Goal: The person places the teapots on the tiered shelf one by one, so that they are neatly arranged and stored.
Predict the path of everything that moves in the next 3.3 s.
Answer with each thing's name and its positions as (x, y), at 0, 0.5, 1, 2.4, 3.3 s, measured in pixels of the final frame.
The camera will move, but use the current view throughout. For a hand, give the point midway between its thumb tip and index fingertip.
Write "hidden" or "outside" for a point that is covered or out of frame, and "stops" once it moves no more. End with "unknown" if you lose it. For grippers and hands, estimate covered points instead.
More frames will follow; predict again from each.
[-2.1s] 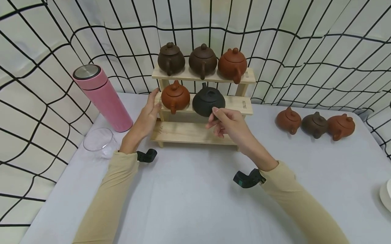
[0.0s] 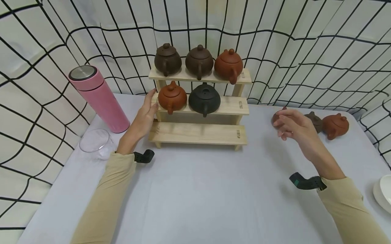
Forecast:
reddish-brown clay teapot: (282, 118) (282, 118) (283, 119) (244, 97) (235, 99)
right hand: (269, 116) (281, 130) (274, 127) (245, 112) (230, 113)

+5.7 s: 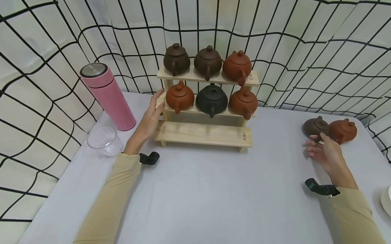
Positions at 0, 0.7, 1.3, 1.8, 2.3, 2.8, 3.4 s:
dark brown clay teapot: (316, 127) (316, 127) (299, 105) (212, 132) (190, 136) (183, 131) (179, 129)

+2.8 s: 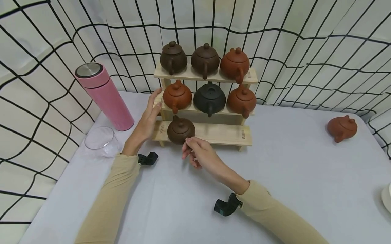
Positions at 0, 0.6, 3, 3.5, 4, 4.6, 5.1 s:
orange-red clay teapot: (342, 127) (342, 127) (342, 127) (338, 126) (336, 126) (318, 102) (248, 129)
right hand: (178, 145) (160, 144) unknown

